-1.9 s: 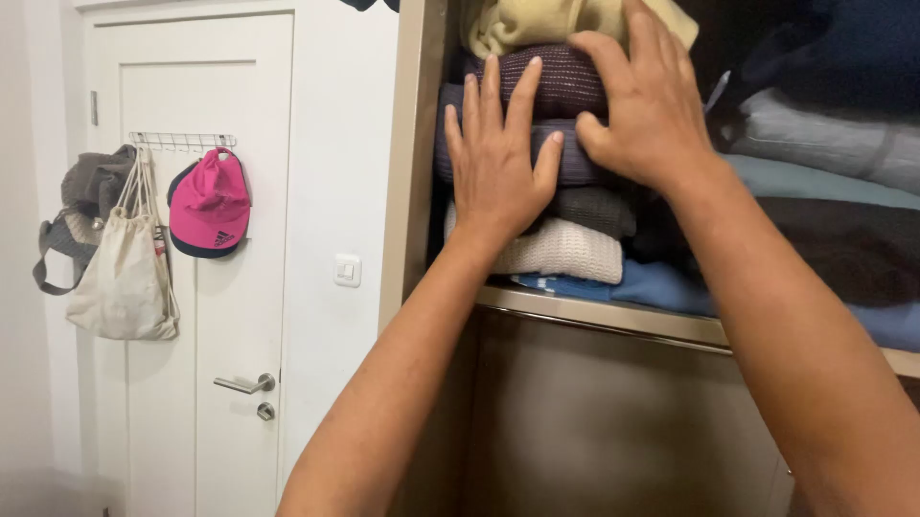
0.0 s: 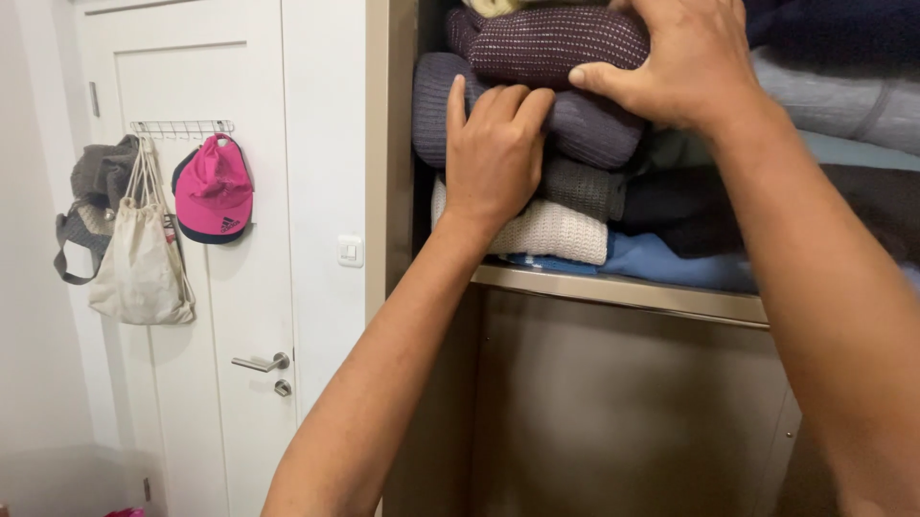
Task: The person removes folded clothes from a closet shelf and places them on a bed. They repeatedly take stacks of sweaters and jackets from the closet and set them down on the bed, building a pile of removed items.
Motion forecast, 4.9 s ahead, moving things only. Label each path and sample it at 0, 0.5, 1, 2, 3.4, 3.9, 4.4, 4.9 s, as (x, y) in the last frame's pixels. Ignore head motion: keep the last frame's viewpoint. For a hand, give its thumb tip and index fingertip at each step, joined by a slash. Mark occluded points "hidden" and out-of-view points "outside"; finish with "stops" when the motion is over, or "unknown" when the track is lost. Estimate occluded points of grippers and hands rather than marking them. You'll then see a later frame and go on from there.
yellow and maroon sweater bundle: (553, 32) hidden hidden (648, 88) (634, 208) (693, 262) (741, 286) (758, 284)
left hand: (533, 121)/(546, 92) (555, 150)/(548, 101) (572, 152)/(546, 86) (540, 119)/(491, 84) (647, 143)/(635, 139) (736, 233)/(711, 132) (779, 334)/(799, 214) (722, 350)/(741, 235)

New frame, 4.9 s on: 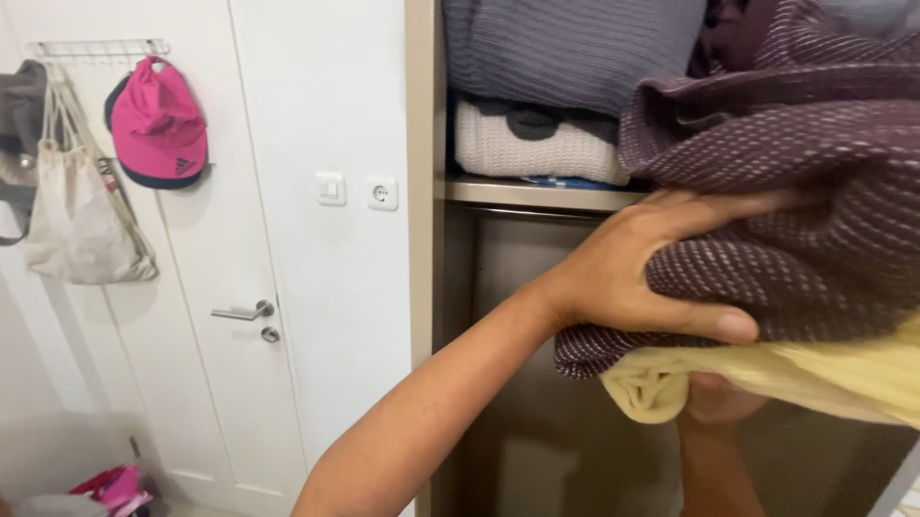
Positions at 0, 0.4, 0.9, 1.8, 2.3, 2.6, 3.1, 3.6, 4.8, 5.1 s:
yellow and maroon sweater bundle: (783, 273) (804, 257) (811, 261) (374, 443) outside outside outside hidden hidden hidden
left hand: (742, 349)/(771, 218) (777, 308)/(776, 172) (840, 319)/(795, 147) (380, 455)/(329, 393) outside outside outside unknown
right hand: (850, 422)/outside (805, 329)/(862, 228) (850, 338)/(869, 240) (413, 474)/(433, 396) outside/(121, 502) outside outside outside unknown

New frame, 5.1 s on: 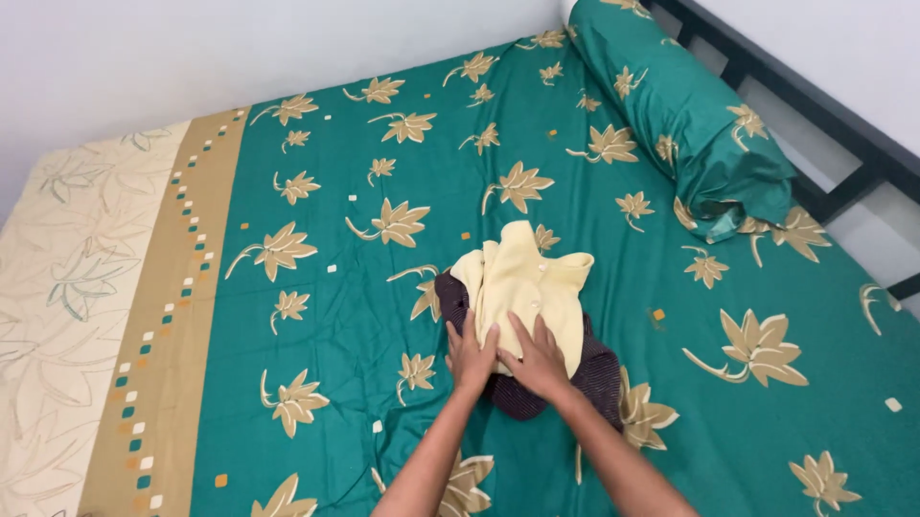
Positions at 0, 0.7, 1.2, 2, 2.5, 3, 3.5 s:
yellow and maroon sweater bundle: (528, 319) (467, 334) (467, 334) (467, 334) (467, 334) hidden hidden
left hand: (497, 328)/(467, 308) (493, 383)/(465, 349) (530, 467)/(522, 424) outside outside unknown
right hand: (497, 355)/(510, 311) (502, 407)/(526, 359) outside/(574, 482) outside outside unknown

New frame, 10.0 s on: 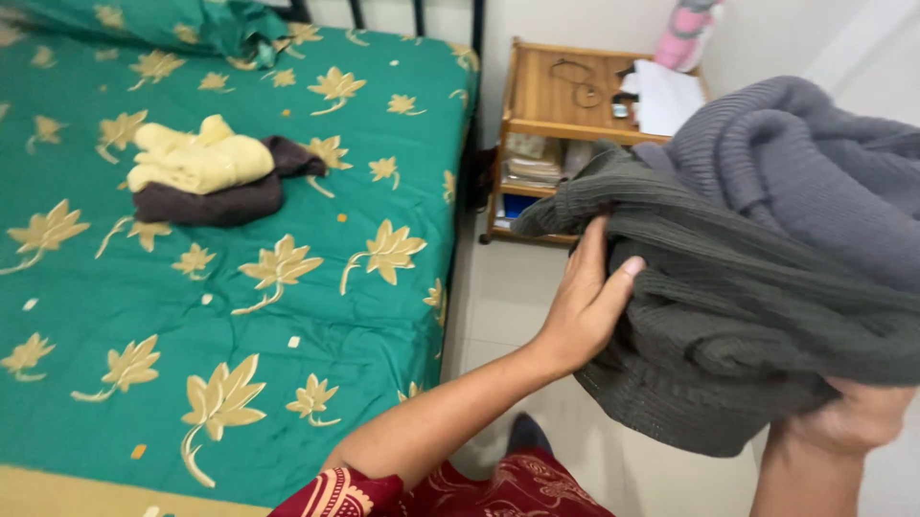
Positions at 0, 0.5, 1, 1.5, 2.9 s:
gray-purple and charcoal sweater bundle: (747, 258) (534, 201) (400, 230) (326, 253) (178, 172)
left hand: (634, 266)/(609, 210) (476, 221)/(450, 196) (358, 244)/(343, 238) (254, 268)/(299, 265) (218, 320)/(217, 334)
right hand: (876, 338)/(873, 290) (579, 210)/(582, 151) (427, 207)/(413, 172) (339, 227)/(317, 195) (201, 209)/(169, 193)

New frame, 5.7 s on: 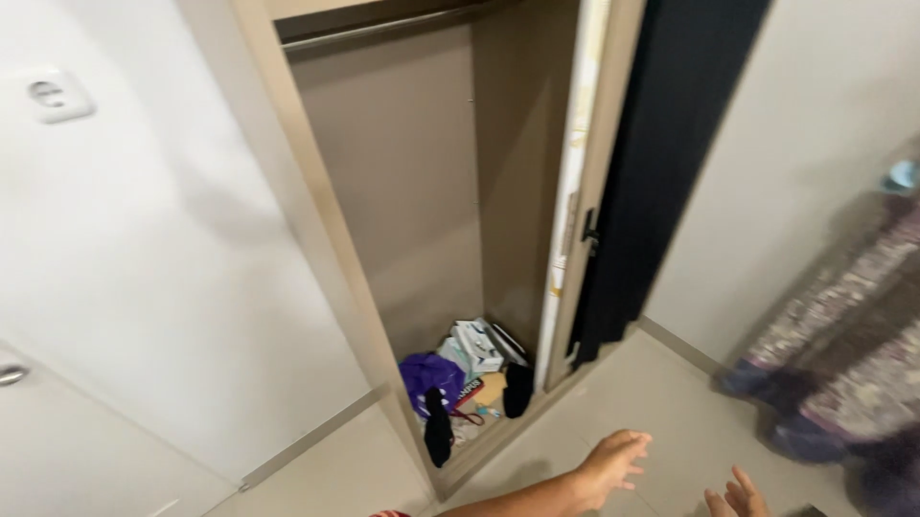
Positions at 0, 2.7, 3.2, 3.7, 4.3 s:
cream, blue and brown sweater bundle: hidden hidden (83, 3) outside (191, 53)
left hand: (644, 441)/(650, 440) (158, 121)/(97, 61) (91, 89)/(103, 24) (91, 59)/(99, 31) (135, 155)/(38, 71)

